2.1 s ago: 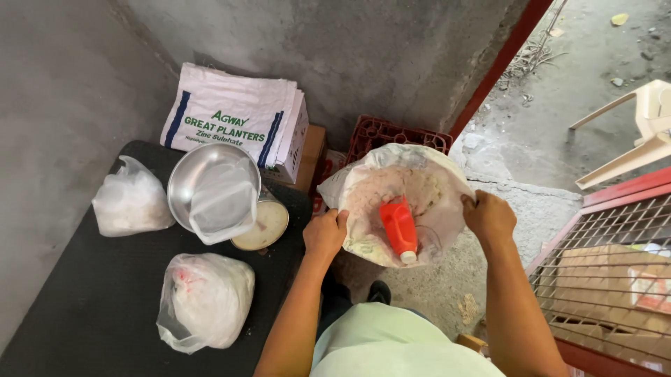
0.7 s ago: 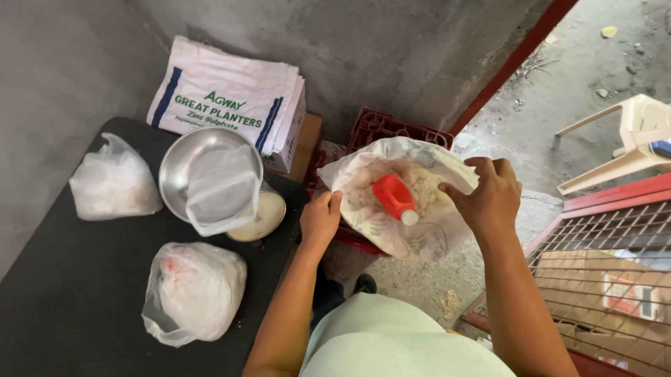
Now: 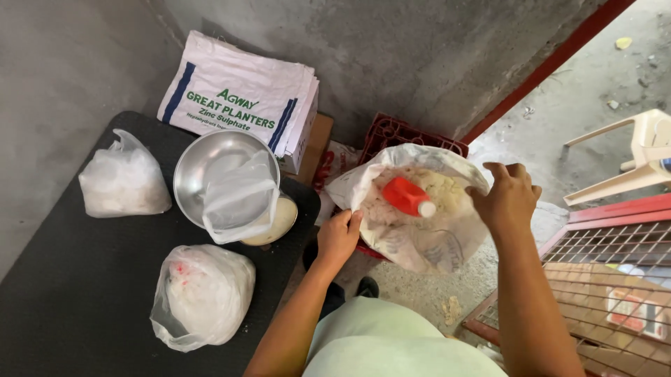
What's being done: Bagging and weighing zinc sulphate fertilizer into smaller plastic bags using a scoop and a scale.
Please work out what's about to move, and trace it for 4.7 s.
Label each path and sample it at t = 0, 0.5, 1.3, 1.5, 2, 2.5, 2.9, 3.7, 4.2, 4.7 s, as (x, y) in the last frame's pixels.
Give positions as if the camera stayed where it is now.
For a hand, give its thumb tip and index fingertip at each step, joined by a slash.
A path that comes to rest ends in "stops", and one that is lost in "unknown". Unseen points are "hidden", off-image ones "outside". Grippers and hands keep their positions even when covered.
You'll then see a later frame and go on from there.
red plastic scoop: (407, 197) (410, 205) (404, 192) (394, 188) (395, 193) (417, 209) (458, 219) (359, 261) (237, 301) (195, 239)
large open white fertilizer sack: (413, 206) (420, 197) (421, 201) (420, 201) (427, 199) (427, 194) (420, 201) (405, 228) stops
small clear plastic bag: (240, 200) (240, 200) (240, 200) (240, 200) (240, 200) (240, 200) (240, 200) (240, 200) (253, 211) (235, 201)
left hand: (361, 212)/(352, 224) (365, 208)/(353, 223) (366, 206)/(358, 218) (367, 205)/(356, 223) (389, 213)/(374, 224) (367, 200)/(358, 210) (368, 202)/(355, 211) (297, 222)/(289, 222) (228, 230)/(229, 207) (221, 213)/(223, 182)
right hand: (470, 186)/(485, 171) (414, 227)/(427, 213) (421, 201)/(417, 197) (405, 199)/(402, 197) (386, 214)/(385, 208) (424, 222)/(427, 217) (444, 224)/(448, 224) (413, 223)/(416, 219) (323, 236)/(330, 231) (259, 185)/(258, 179)

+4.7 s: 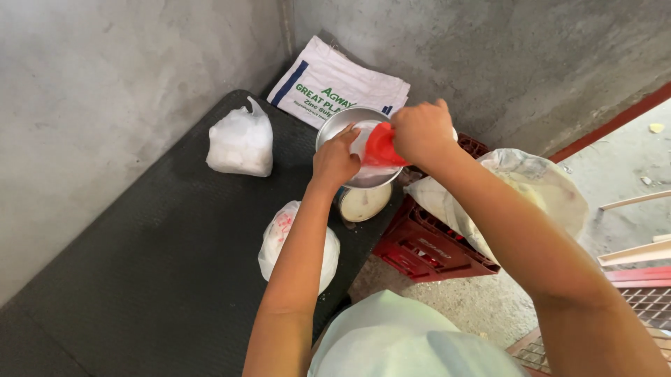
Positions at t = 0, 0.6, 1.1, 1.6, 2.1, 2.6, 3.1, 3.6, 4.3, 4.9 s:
red plastic scoop: (385, 146) (406, 130) (472, 190) (552, 227) (513, 238) (506, 230) (498, 218) (496, 214) (517, 224) (521, 218)
large open white fertilizer sack: (519, 199) (519, 199) (519, 199) (519, 199) (531, 197) (529, 199) (528, 198) (524, 198) (519, 198) (520, 217)
small clear plastic bag: (365, 150) (368, 135) (350, 134) stops
left hand: (350, 156)/(360, 130) (354, 151)/(352, 124) (426, 196)/(421, 175) (482, 234)/(481, 213) (479, 210)/(477, 179) (474, 219)/(477, 169) (469, 218)/(477, 169) (469, 219)/(474, 169) (488, 230)/(484, 184) (458, 239)/(440, 196)
right hand: (401, 136)/(399, 132) (429, 130)/(429, 119) (491, 197)/(491, 198) (564, 239)/(568, 237) (524, 248)/(530, 240) (510, 239)/(520, 240) (504, 229)/(510, 226) (505, 226)/(510, 222) (530, 238)/(538, 234) (544, 232)/(550, 228)

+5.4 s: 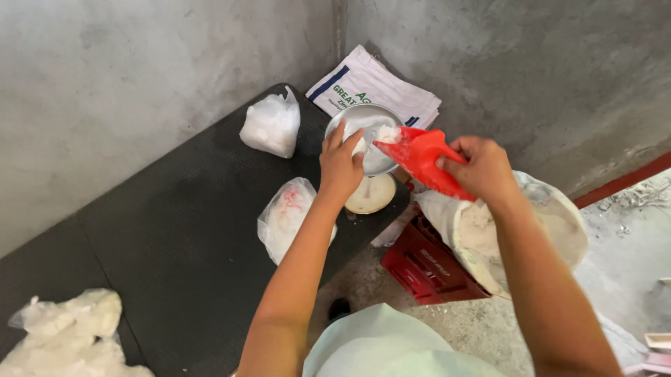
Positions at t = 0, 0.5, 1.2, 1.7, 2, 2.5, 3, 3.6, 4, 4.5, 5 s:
red plastic scoop: (424, 158) (388, 137) (418, 134) (508, 177) (537, 223) (485, 243) (481, 255) (479, 237) (481, 231) (492, 234) (496, 243)
large open white fertilizer sack: (508, 230) (508, 230) (508, 230) (508, 230) (508, 230) (512, 210) (506, 221) (506, 223) (505, 223) (499, 226) (500, 216)
small clear plastic bag: (369, 143) (374, 153) (378, 138) (368, 130) stops
left hand: (359, 155)/(358, 127) (361, 140)/(372, 130) (365, 137)/(375, 115) (407, 141)/(416, 119) (454, 179)/(463, 158) (460, 212)/(452, 176) (456, 212)/(462, 179) (458, 201)/(472, 175) (461, 202)/(474, 176) (462, 206)/(468, 179) (467, 227)/(473, 196)
right hand: (443, 159)/(450, 155) (406, 133)/(402, 130) (436, 140)/(441, 128) (529, 183)/(533, 183) (555, 231)/(557, 233) (496, 246)/(502, 242) (488, 266)/(497, 265) (486, 248)/(493, 247) (487, 242)/(494, 241) (500, 247)/(510, 244) (506, 255)/(515, 255)

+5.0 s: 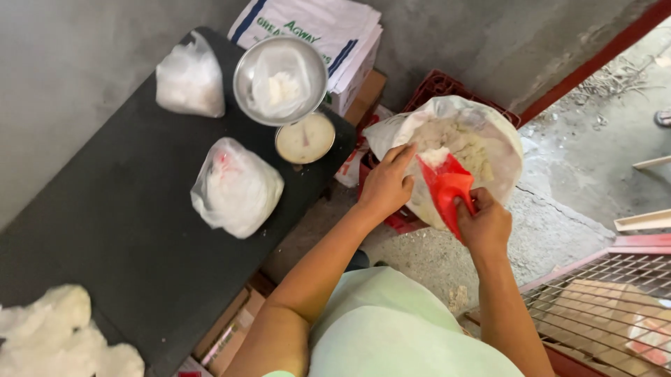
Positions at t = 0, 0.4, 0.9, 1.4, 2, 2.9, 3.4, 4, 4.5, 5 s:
red plastic scoop: (448, 188) (445, 194) (363, 136) (315, 105) (299, 104) (415, 149) (465, 186) (456, 194) (452, 181) (451, 174)
large open white fertilizer sack: (453, 157) (453, 171) (438, 180) (438, 180) (438, 180) (438, 180) (447, 163) (456, 158) (463, 156) (467, 156)
small clear plastic bag: (280, 83) (280, 83) (285, 97) (298, 104) (285, 115) (284, 89) stops
left hand: (411, 179)/(413, 144) (394, 188)/(393, 152) (296, 133)/(287, 99) (286, 130)/(280, 100) (272, 135)/(261, 105) (351, 160)/(350, 129) (406, 161)/(404, 130) (419, 169)/(412, 131) (425, 169)/(420, 133) (426, 171)/(423, 136)
right hand: (458, 200)/(468, 198) (457, 207)/(468, 205) (380, 147)/(393, 140) (326, 103)/(328, 87) (314, 102)/(310, 87) (435, 158)/(443, 158) (481, 191)/(485, 191) (463, 209)/(472, 203) (459, 196)/(464, 192) (458, 190)/(464, 185)

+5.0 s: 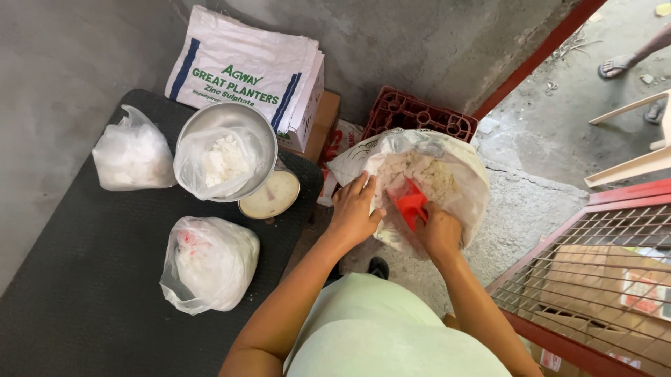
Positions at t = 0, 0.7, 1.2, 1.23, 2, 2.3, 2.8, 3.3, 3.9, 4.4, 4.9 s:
red plastic scoop: (410, 203) (408, 203) (421, 253) (416, 255) (131, 304) (135, 285) (204, 280) (353, 277) (406, 277) (399, 245) (369, 277)
large open white fertilizer sack: (419, 188) (417, 192) (418, 221) (416, 223) (386, 224) stops
small clear plastic bag: (216, 162) (216, 162) (216, 162) (216, 162) (216, 188) (214, 193) (208, 174) stops
left hand: (382, 213)/(371, 178) (383, 214)/(370, 177) (372, 212)/(357, 176) (365, 212)/(349, 177) (207, 226)/(183, 200) (198, 230)/(182, 205) (202, 251)/(169, 229) (339, 264)/(324, 239) (382, 280)/(370, 252) (391, 287)/(377, 259) (338, 278)/(321, 250)
right hand: (420, 218)/(425, 211) (421, 217)/(428, 210) (447, 255)/(452, 251) (444, 255)/(449, 250) (232, 217)/(228, 208) (231, 211)/(224, 205) (288, 222)/(295, 214) (392, 241)/(397, 233) (424, 249)/(428, 243) (404, 232)/(408, 215) (365, 250)/(360, 227)

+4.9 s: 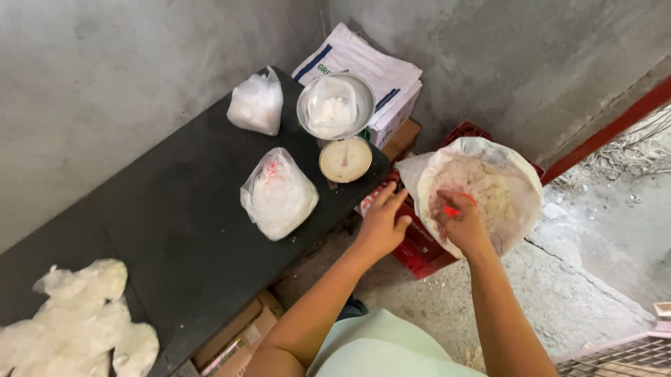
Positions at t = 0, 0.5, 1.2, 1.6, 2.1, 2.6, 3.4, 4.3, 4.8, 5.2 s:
red plastic scoop: (455, 206) (394, 174) stops
small clear plastic bag: (332, 106) (332, 106) (319, 88) (318, 102) (330, 91) (319, 89) (325, 91) (339, 121) (345, 122) (340, 119)
left hand: (409, 220)/(406, 190) (331, 142)/(312, 109) (297, 102)/(285, 79) (315, 111)/(305, 78) (317, 81)/(313, 77) (335, 120)/(309, 83) (346, 113)/(348, 102) (342, 114)/(339, 117) (339, 108)/(337, 114) (333, 116)/(330, 115)
right hand: (436, 214)/(440, 193) (346, 138)/(351, 113) (344, 66)/(352, 44) (316, 116)/(312, 76) (322, 40)/(321, 12) (316, 70)/(320, 68) (315, 99)/(323, 94) (334, 96)/(333, 87) (345, 118)/(342, 115) (369, 103)/(365, 106)

